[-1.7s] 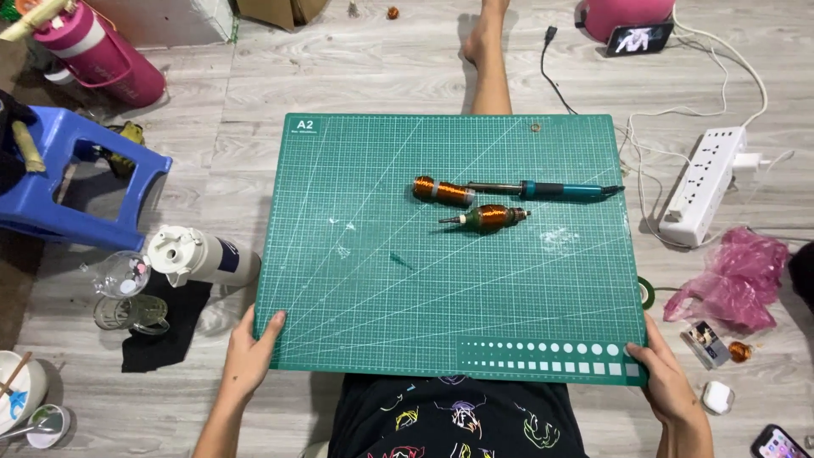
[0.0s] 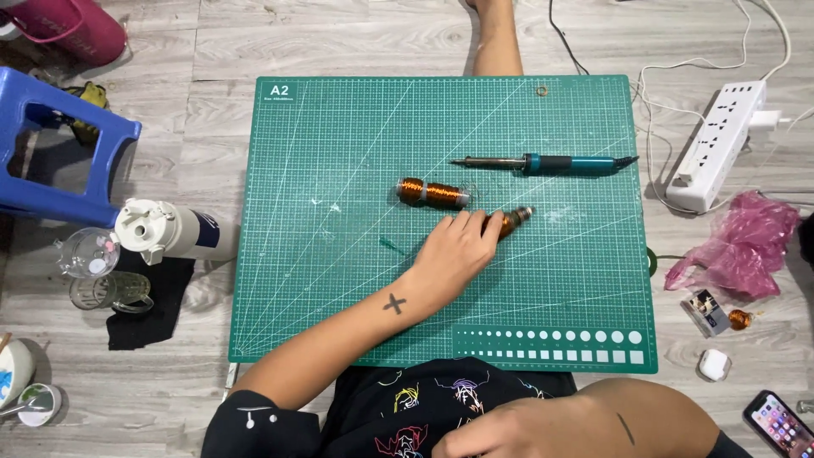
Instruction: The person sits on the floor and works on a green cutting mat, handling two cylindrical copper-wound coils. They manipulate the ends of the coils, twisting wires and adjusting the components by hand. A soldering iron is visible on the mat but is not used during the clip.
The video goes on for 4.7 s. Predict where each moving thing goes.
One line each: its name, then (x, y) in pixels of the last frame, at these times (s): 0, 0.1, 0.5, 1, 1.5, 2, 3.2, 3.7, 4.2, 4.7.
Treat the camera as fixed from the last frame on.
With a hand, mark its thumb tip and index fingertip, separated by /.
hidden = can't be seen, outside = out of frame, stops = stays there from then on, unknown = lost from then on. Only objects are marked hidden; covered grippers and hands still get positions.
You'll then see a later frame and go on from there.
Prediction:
copper-wound motor armature with shaft: (496, 226) (498, 248) (497, 261) (496, 278) stops
cylindrical spool of copper wire: (432, 193) (432, 193) (432, 193) (432, 193) (435, 199) (431, 197) (416, 185) (412, 179) (365, 150) (363, 146)
left hand: (479, 232)/(497, 212) (477, 256)/(498, 229) (483, 296)/(497, 262) (442, 220)/(448, 176) (452, 216)/(456, 184) (451, 208)/(455, 186) (434, 192)/(437, 173) (430, 189)/(433, 170) (381, 163)/(385, 145) (406, 178)/(416, 141)

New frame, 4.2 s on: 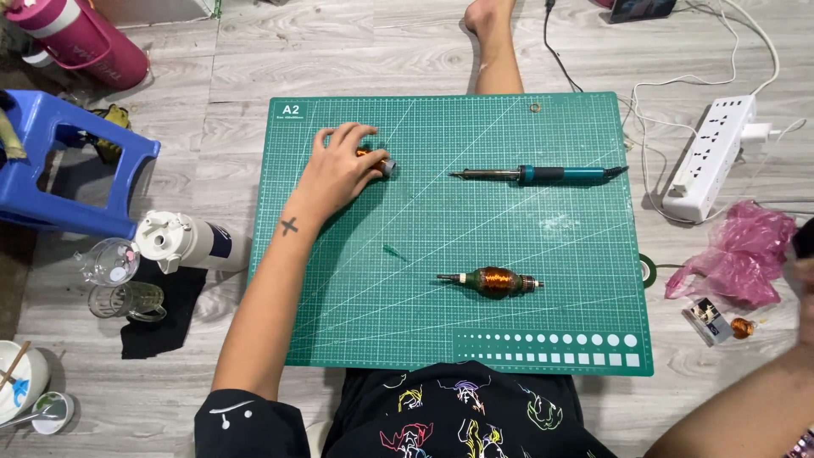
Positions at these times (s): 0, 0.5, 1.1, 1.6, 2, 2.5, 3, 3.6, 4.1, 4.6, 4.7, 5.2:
copper-wound motor armature with shaft: (493, 281) (493, 281) (498, 280) (497, 283) (496, 281) (484, 248) (468, 218) (460, 213) (456, 209) (455, 216) (454, 216) (453, 223)
left hand: (381, 172)/(385, 155) (404, 185)/(413, 150) (516, 309)/(511, 260) (506, 298)/(511, 270) (503, 293)/(507, 266) (494, 264)/(488, 235) (465, 202)/(459, 192) (461, 191)/(451, 190) (455, 194)/(447, 189) (466, 222)/(454, 205) (467, 227)/(454, 207) (465, 240)/(461, 201)
right hand: (788, 259)/(783, 279) (693, 226)/(707, 217) (519, 234)/(510, 202) (507, 225)/(501, 211) (507, 231)/(498, 216) (508, 216)/(495, 210) (492, 213)/(498, 202) (477, 210)/(477, 208) (472, 210)/(478, 198) (465, 226)/(461, 198) (466, 230)/(462, 203) (469, 240)/(454, 215)

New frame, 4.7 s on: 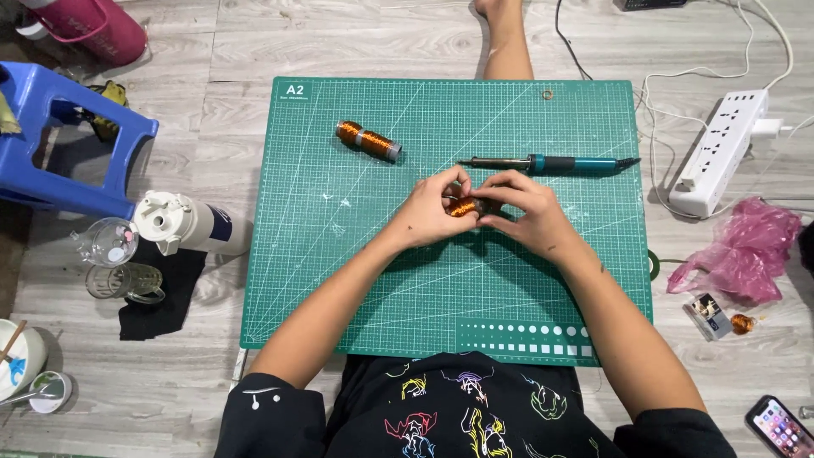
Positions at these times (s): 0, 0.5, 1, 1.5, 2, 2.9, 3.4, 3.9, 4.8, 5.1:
copper-wound motor armature with shaft: (464, 206) (462, 213) (465, 215) (463, 212) (459, 212) (462, 223) (461, 229) (453, 233) (448, 223) (443, 220)
left hand: (477, 218)/(465, 197) (475, 231)/(471, 191) (478, 233)/(487, 185) (477, 227)/(480, 179) (473, 228)/(474, 202) (474, 238)/(479, 215) (478, 249)/(471, 216) (472, 253)/(480, 216) (464, 240)/(462, 230) (459, 237)/(457, 226)
right hand: (477, 221)/(473, 193) (478, 231)/(464, 206) (481, 223)/(468, 203) (480, 223)/(469, 200) (494, 218)/(480, 192) (636, 360)/(612, 347) (591, 314)/(579, 298) (497, 225)/(490, 227) (494, 215)/(476, 206) (509, 198)/(489, 190)

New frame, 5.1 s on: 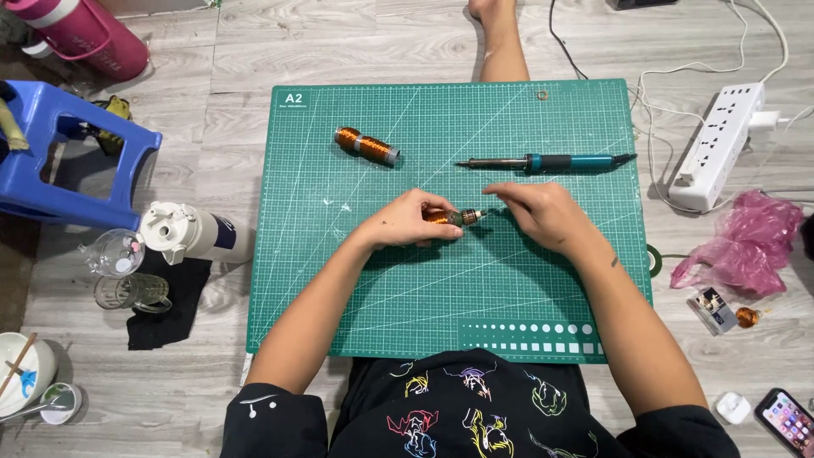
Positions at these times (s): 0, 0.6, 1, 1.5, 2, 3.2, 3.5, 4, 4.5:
copper-wound motor armature with shaft: (441, 219) (444, 218) (441, 214) (435, 203) (440, 203) (448, 220) (445, 214) (447, 219) (447, 223)
left hand: (457, 235)/(455, 225) (459, 232)/(456, 222) (455, 231)/(457, 206) (448, 218)/(448, 197) (451, 221)/(452, 196) (462, 234)/(461, 210) stops
right hand: (506, 195)/(486, 188) (487, 215)/(470, 202) (495, 209)/(484, 205) (492, 212)/(488, 205) (477, 224)/(474, 221) (479, 207)/(482, 208) (479, 208)/(481, 211) (478, 210)/(477, 209) (482, 212)/(477, 200)

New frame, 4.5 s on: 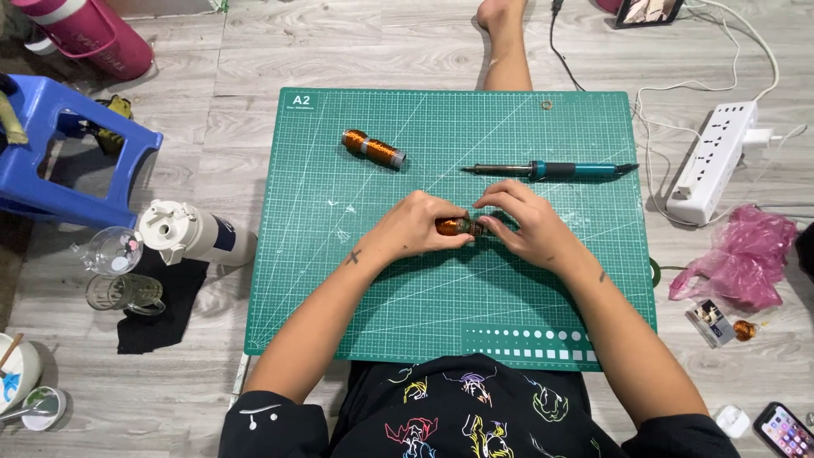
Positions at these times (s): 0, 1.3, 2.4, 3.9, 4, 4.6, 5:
copper-wound motor armature with shaft: (449, 226) (449, 230) (446, 224) (444, 216) (443, 216) (444, 214) (446, 209)
left hand: (467, 238)/(466, 217) (468, 241)/(464, 224) (466, 237)/(465, 215) (460, 231)/(455, 209) (461, 230)/(456, 209) (461, 230)/(457, 208) (458, 222)/(462, 197)
right hand: (483, 217)/(479, 205) outside (481, 210)/(470, 206) (475, 222)/(469, 216) (476, 222)/(469, 216) (475, 217)/(468, 206) (477, 210)/(470, 196)

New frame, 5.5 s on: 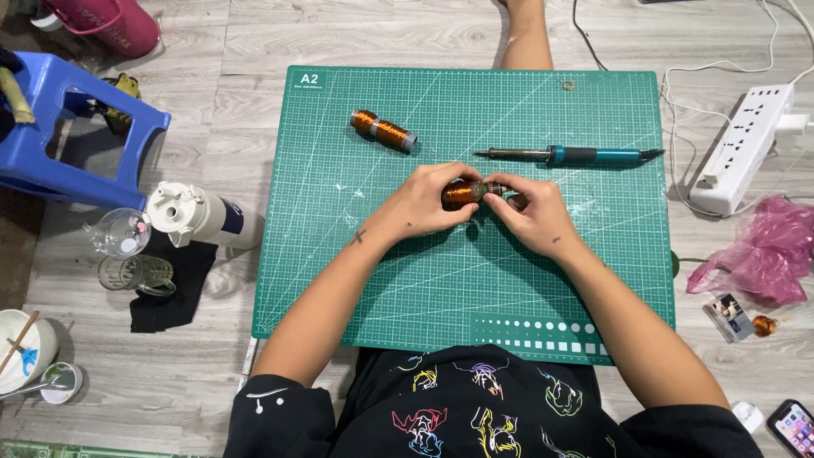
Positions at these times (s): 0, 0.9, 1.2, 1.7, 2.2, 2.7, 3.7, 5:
copper-wound motor armature with shaft: (459, 192) (458, 193) (462, 192) (464, 194) (466, 201) (469, 212) (465, 206) (485, 227)
left hand: (471, 209)/(478, 178) (475, 199)/(464, 184) (476, 206)/(466, 180) (473, 209)/(479, 176) (476, 219)/(479, 184) (481, 231)/(495, 190) (482, 221)/(489, 196) (493, 231)/(500, 234)
right hand: (491, 197)/(487, 179) (485, 197)/(481, 181) (487, 196)/(486, 178) (486, 195)/(484, 176) (496, 197)/(496, 191) (503, 199)/(501, 199) (505, 205)/(492, 202) (505, 212)/(499, 212)

